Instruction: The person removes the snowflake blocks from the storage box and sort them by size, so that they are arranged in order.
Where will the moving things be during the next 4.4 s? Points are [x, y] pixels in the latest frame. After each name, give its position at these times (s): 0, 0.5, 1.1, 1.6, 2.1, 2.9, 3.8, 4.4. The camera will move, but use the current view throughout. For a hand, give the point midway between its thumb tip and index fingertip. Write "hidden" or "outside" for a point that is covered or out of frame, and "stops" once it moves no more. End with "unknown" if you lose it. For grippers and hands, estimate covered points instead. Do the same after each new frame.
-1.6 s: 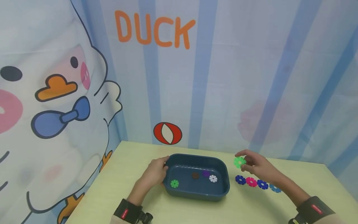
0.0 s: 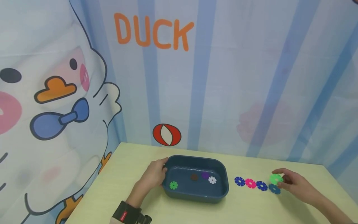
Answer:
light green snowflake block: [276, 180] [283, 184] [286, 188] stops
right hand: [265, 173] [271, 177] [275, 180] [274, 179] [256, 165] [225, 164] [207, 170] [208, 174]

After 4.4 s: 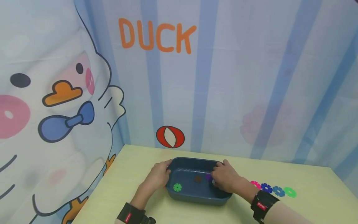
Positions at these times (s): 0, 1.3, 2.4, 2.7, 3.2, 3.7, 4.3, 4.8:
white snowflake block: [214, 182] [226, 168] [258, 176] [270, 177] [282, 180] [293, 184] [301, 189] [301, 193]
right hand: [212, 176] [219, 165] [249, 170] [259, 172] [270, 173] [282, 176] [290, 181] [289, 184]

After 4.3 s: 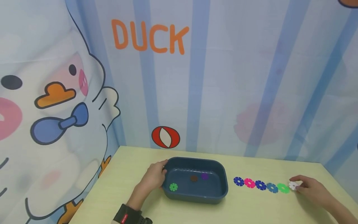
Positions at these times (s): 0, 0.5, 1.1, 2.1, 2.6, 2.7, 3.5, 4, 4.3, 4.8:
right hand: [283, 177] [282, 180] [269, 169] [234, 165] [218, 164] [215, 165] [202, 168] [202, 171] stops

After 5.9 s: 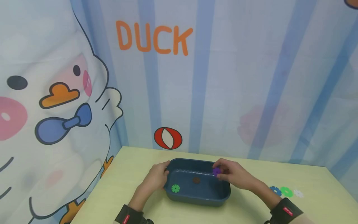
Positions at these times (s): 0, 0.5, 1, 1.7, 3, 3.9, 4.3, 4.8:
purple snowflake block: [216, 171] [230, 173] [239, 175] [258, 177] [291, 182] [309, 192] [308, 194] [309, 195]
right hand: [212, 168] [224, 169] [232, 170] [248, 172] [279, 177] [297, 183] [297, 186] [298, 187]

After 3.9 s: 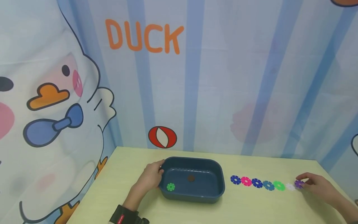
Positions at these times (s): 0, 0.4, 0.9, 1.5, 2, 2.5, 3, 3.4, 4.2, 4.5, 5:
brown snowflake block: [191, 179] [191, 179] [191, 179] [191, 179] [191, 179] [191, 179] [191, 179] [191, 179] [191, 176] [193, 175] [200, 167]
right hand: [288, 177] [288, 179] [290, 180] [264, 164] [240, 160] [221, 162] [208, 163] [199, 165] [189, 173] [190, 173] [194, 166]

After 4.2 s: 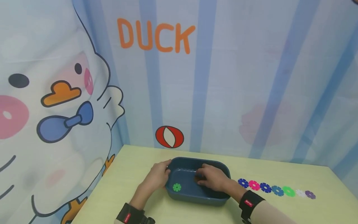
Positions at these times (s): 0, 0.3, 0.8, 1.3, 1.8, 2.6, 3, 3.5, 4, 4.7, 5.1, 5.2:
brown snowflake block: [197, 178] [199, 177] [207, 170] [225, 171] [241, 174] [263, 178] [273, 180] [289, 181] [306, 185] [323, 192] [321, 194] [320, 194]
right hand: [195, 175] [196, 175] [201, 168] [218, 168] [232, 170] [251, 173] [260, 175] [275, 176] [290, 179] [305, 187] unknown

